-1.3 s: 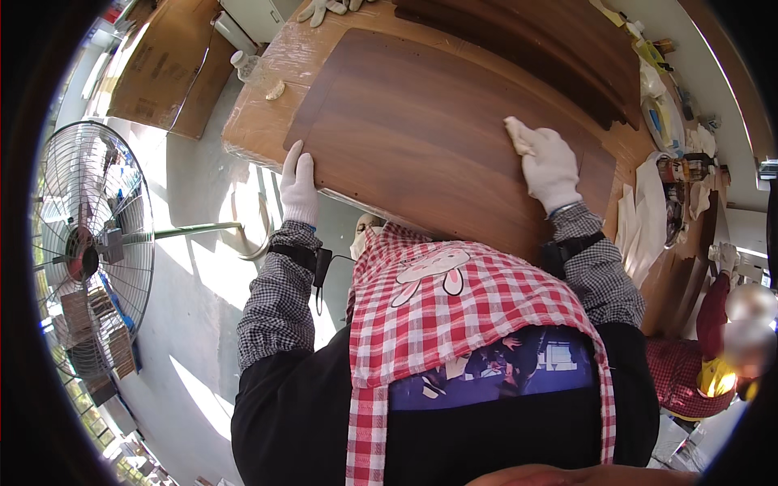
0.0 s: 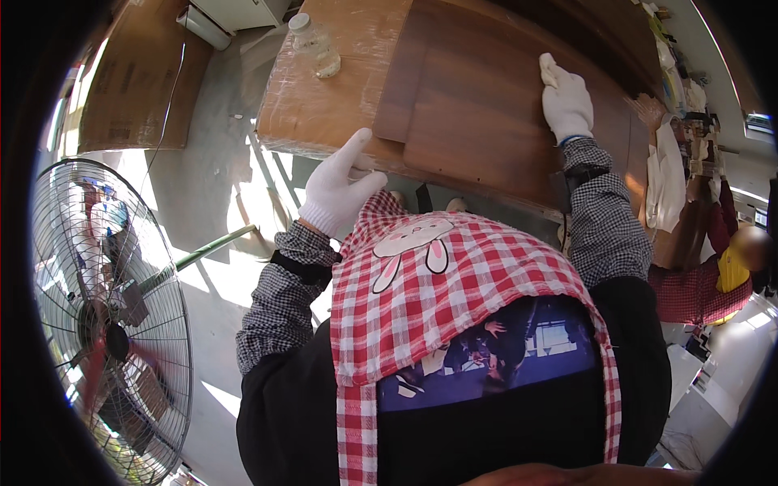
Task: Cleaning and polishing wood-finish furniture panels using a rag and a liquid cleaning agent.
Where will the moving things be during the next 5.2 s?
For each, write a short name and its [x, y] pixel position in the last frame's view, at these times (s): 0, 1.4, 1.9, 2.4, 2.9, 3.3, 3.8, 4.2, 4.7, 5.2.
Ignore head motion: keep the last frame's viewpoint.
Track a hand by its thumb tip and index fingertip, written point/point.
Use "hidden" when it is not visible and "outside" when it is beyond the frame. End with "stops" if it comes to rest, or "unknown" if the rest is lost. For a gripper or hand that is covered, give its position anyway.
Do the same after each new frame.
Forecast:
brown wood-finish panel: [511, 109] [535, 132] [528, 123] [553, 133] [595, 93] [553, 62] [566, 14] [574, 3] outside outside
crumpled off-white rag: [548, 70] [672, 226] [697, 216] [697, 216] [697, 216] [697, 216] [697, 216] [697, 216] [697, 216] [685, 218]
left hand: [379, 180]/[363, 133] [453, 180]/[480, 135] [409, 145]/[357, 125] [356, 96]/[344, 86] outside [430, 54]/[394, 48] outside [570, 33]/outside [581, 21]/outside [537, 63]/[533, 28]
right hand: [550, 83]/[547, 67] [638, 199]/[646, 195] [616, 201]/[627, 183] [654, 207]/[646, 192] [699, 170]/[689, 166] [640, 155]/[631, 152] [663, 113]/[645, 120] [666, 94]/[646, 102] [658, 180]/[662, 179] [636, 199]/[639, 192]

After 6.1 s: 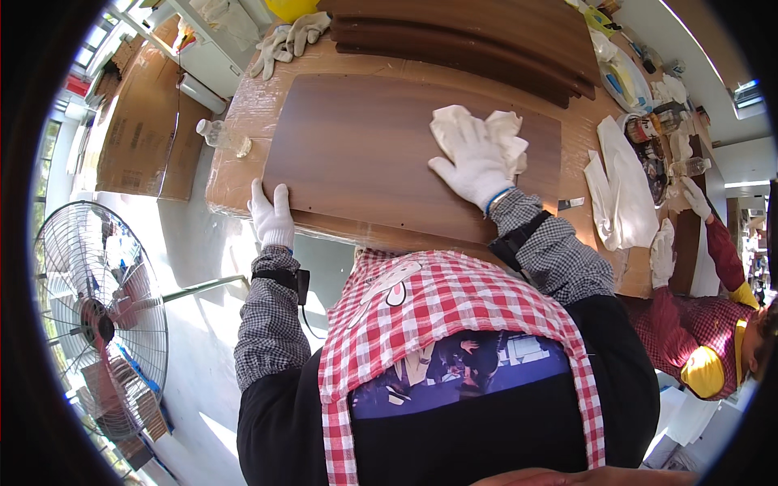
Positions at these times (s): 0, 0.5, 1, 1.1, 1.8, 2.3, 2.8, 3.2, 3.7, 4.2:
crumpled off-white rag: [484, 136] [443, 113] [288, 87] [256, 113] [279, 115] [357, 209] [395, 187] [423, 151] [386, 148] [328, 159]
clear plastic bottle with white cap: [225, 137] [225, 137] [225, 137] [225, 137] [225, 137] [225, 130] [246, 117] [293, 126] [293, 124] [361, 168]
left hand: [281, 185]/[255, 179] [287, 202]/[270, 178] [300, 205]/[282, 175] [300, 205]/[281, 174] [249, 152]/[219, 140] [251, 129]/[227, 119] [267, 128]/[262, 91] [318, 163]/[318, 117] [319, 159]/[323, 114] [357, 201]/[372, 160]
right hand: [434, 163]/[442, 124] [483, 113]/[483, 86] [320, 97]/[327, 63] [283, 140]/[279, 105] [369, 120]/[376, 94] [488, 247]/[474, 236] [484, 190]/[490, 181] [476, 197]/[491, 171] [495, 166]/[495, 158] [434, 173]/[424, 165]

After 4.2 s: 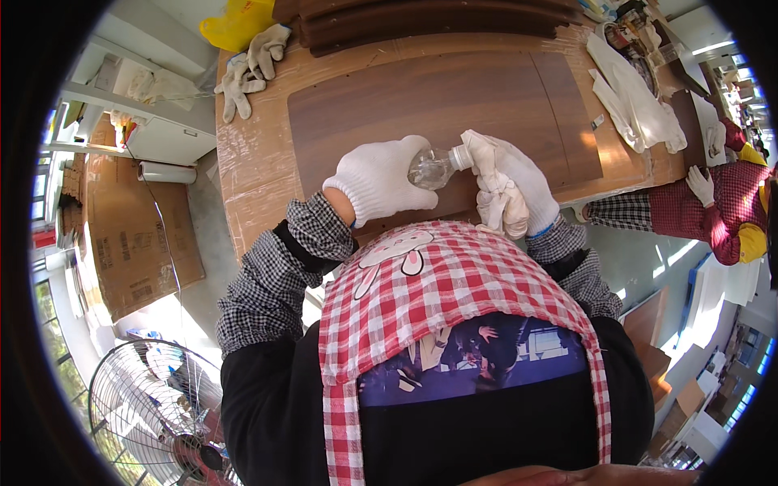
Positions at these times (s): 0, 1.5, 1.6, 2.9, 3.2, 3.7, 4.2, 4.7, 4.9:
crumpled off-white rag: [496, 185] [535, 108] [533, 107] [545, 72] [391, 80] [564, 68] [358, 73] [370, 65] [332, 162]
clear plastic bottle with white cap: [432, 168] [370, 130] [368, 131] [362, 140] [360, 143] [365, 141] [245, 191] [237, 206] [239, 204]
left hand: [433, 201]/[418, 153] [402, 159]/[371, 116] [401, 159]/[370, 120] [396, 171]/[365, 130] [393, 175]/[362, 133] [401, 178]/[369, 136] [299, 185]/[264, 174] [272, 190]/[245, 191] [275, 200]/[246, 200]
right hand: [492, 144]/[470, 139] [520, 82]/[519, 81] [517, 85]/[517, 82] [522, 47]/[530, 50] [357, 98]/[354, 90] [546, 52]/[553, 46] [319, 108]/[304, 83] [349, 88]/[339, 66] [337, 208]/[299, 190]

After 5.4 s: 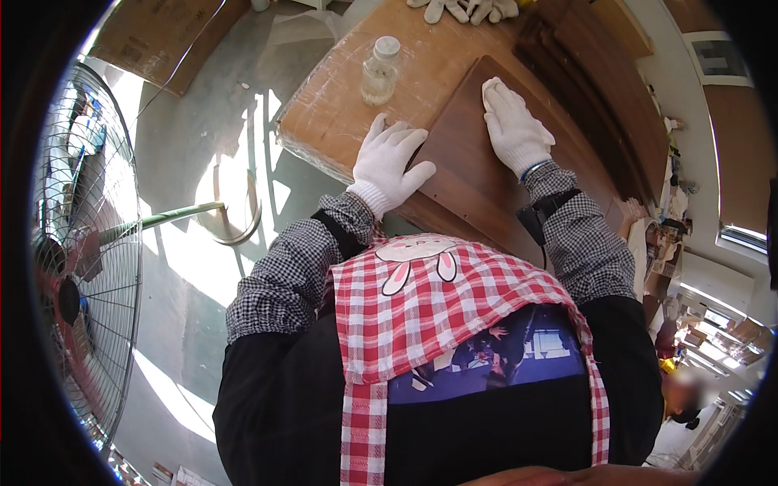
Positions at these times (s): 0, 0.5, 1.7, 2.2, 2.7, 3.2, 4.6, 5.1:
crumpled off-white rag: [504, 107] [506, 99] [503, 218] [520, 252] [576, 326] [564, 272] [551, 319] [525, 305]
clear plastic bottle with white cap: [381, 72] [381, 72] [381, 72] [381, 72] [381, 72] [381, 72] [397, 53] [527, 261]
left hand: [429, 167]/[421, 133] [422, 188]/[420, 134] [393, 179]/[405, 130] [502, 192]/[518, 159] [506, 196]/[520, 169] [507, 193]/[519, 166] [415, 74]/[407, 40] [506, 278]/[526, 234]
right hand: [488, 117]/[486, 92] [484, 103]/[485, 78] [467, 238]/[466, 209] [504, 256]/[509, 236] [584, 322]/[594, 312] [576, 256]/[589, 250] [578, 313]/[579, 302] [555, 300]/[551, 272]

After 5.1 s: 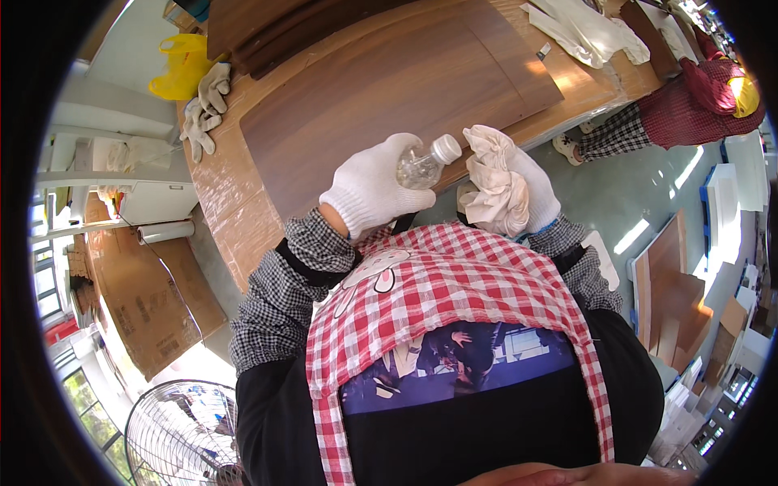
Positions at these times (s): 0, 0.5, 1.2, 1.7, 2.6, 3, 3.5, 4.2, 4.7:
crumpled off-white rag: [492, 182] [486, 190] [494, 185] [560, 115] [584, 119] [556, 94] [470, 17] [415, 33] [468, 9]
clear plastic bottle with white cap: [423, 165] [440, 168] [450, 156] [357, 120] [354, 119] [356, 119] [350, 125] [341, 147] [226, 234]
left hand: [428, 198]/[408, 145] [427, 195]/[412, 160] [434, 187]/[423, 140] [380, 136]/[355, 108] [382, 136]/[356, 109] [388, 138]/[360, 112] [384, 142]/[348, 123] [375, 156]/[331, 147] [261, 212]/[235, 223]
right hand: [507, 144]/[475, 130] [492, 158]/[464, 149] [511, 151]/[482, 139] [559, 113]/[556, 97] [583, 102]/[584, 89] [564, 74]/[570, 61] [459, 26]/[466, 7] [400, 59]/[388, 37] [444, 6]/outside

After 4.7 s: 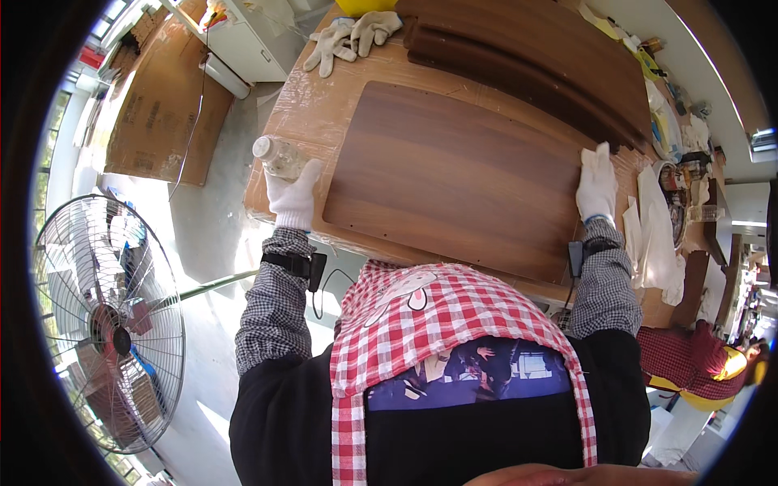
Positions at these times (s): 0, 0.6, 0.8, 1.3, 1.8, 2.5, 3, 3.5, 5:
crumpled off-white rag: [596, 170] [359, 113] [374, 165] [345, 182] [551, 170] [586, 199] [612, 271] [619, 274] [619, 274]
left hand: [318, 163]/[289, 147] [312, 177]/[289, 161] [310, 194]/[288, 170] [309, 221]/[293, 205] [364, 178]/[352, 143] [375, 145]/[342, 124] [369, 130]/[333, 115] [384, 151]/[355, 127] [405, 172]/[385, 143]
right hand: [583, 151]/[602, 141] [348, 139]/[335, 105] [375, 190]/[356, 162] [355, 215]/[335, 189] [524, 181]/[538, 165] [560, 205]/[572, 192] [608, 273]/[615, 260] [644, 247]/[654, 237] [667, 196]/[674, 187]

